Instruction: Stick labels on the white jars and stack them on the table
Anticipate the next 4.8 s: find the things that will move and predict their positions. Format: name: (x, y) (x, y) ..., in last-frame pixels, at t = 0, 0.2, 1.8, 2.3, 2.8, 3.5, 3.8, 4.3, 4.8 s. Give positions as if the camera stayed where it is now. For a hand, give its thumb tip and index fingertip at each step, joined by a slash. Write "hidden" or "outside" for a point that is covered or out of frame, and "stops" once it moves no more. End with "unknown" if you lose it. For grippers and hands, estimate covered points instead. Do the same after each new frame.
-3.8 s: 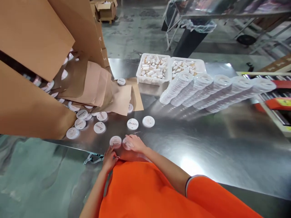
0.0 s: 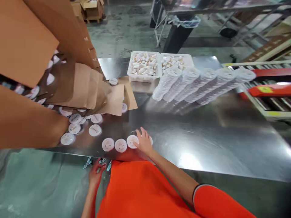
strip of barcode labels: hidden (99, 169) hidden (147, 173) (160, 168) (161, 175) (152, 177) (150, 176) (149, 175)
round white jar: (95, 130) (95, 130) (157, 136) (161, 139) stops
right hand: (133, 142)/(135, 131) (106, 139)/(104, 129) (159, 144)/(154, 133) (158, 147)/(156, 137) (164, 169)/(164, 169) (166, 146)/(164, 148) (163, 139)/(161, 142) (161, 139)/(160, 141) (159, 139)/(161, 139)

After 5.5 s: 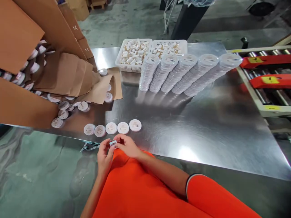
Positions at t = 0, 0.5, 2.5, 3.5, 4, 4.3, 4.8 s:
strip of barcode labels: (113, 144) (112, 144) (103, 148) (93, 146) (88, 148) stops
left hand: (112, 145)/(111, 144) (112, 145)/(113, 149) (101, 146)/(102, 154) (91, 142)/(87, 150) (85, 146)/(88, 152) (84, 148)/(87, 154) (83, 148)/(87, 152)
right hand: (113, 146)/(114, 142) (113, 144)/(116, 145) (130, 126)/(129, 126) (99, 135)/(100, 137) (115, 129)/(114, 131) (114, 129)/(114, 130) (113, 127)/(118, 128)

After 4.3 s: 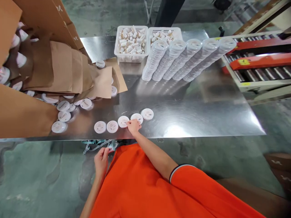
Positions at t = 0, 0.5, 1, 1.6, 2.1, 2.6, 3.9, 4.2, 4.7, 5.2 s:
strip of barcode labels: (111, 148) (110, 147) (109, 143) (112, 143) (109, 148) (105, 151) (100, 145) (99, 146) (97, 151) (91, 154)
left hand: (108, 147)/(111, 153) (107, 148)/(110, 151) (107, 142)/(109, 148) (112, 142)/(112, 145) (107, 146)/(109, 153) (102, 149)/(106, 155) (99, 145)/(102, 145) (100, 146)/(101, 147) (93, 149)/(96, 154) (88, 153)/(93, 156)
right hand: (128, 122)/(127, 124) (125, 121)/(129, 121) (124, 124)/(122, 123) (111, 142)/(114, 141) (117, 125)/(117, 127) (116, 125)/(116, 126) (100, 145)/(101, 143) (99, 145)/(101, 143) (103, 131)/(103, 132) (105, 127)/(106, 126)

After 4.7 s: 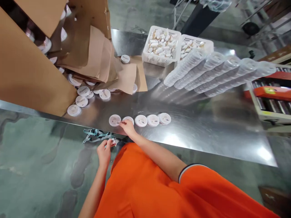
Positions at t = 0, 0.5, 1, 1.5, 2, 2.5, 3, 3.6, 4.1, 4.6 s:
strip of barcode labels: (114, 142) (106, 144) (106, 144) (106, 145) (106, 148) (112, 150) (120, 146) (128, 143) (133, 141) (131, 142)
round white jar: (115, 121) (115, 121) (115, 121) (115, 121) (116, 118) (127, 118) (140, 119) (142, 121) (142, 121) hidden
round white jar: (153, 121) (153, 121) (153, 121) (153, 121) (153, 121) (153, 121) (153, 121) (153, 120) (163, 117) (144, 119)
left hand: (111, 139)/(112, 145) (104, 142)/(107, 147) (104, 141)/(107, 145) (104, 142)/(107, 145) (105, 146)/(107, 149) (111, 148)/(112, 153) (120, 144)/(119, 149) (131, 141)/(126, 145) (136, 139)/(130, 144) (134, 140)/(129, 146)
right hand: (119, 124)/(118, 126) (119, 121)/(120, 121) (120, 121)/(120, 121) (119, 119)/(122, 118) (116, 120)/(119, 113) (125, 125)/(124, 112) (140, 127)/(136, 114) (155, 127)/(152, 118) (163, 123)/(165, 117) (144, 128)/(145, 119)

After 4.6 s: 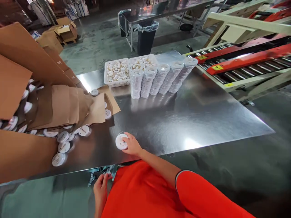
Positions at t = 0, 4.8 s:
round white jar: (121, 141) (127, 87)
brown paper sheet: (96, 110) (90, 111)
right hand: (123, 151)/(121, 141) (96, 111)/(92, 106)

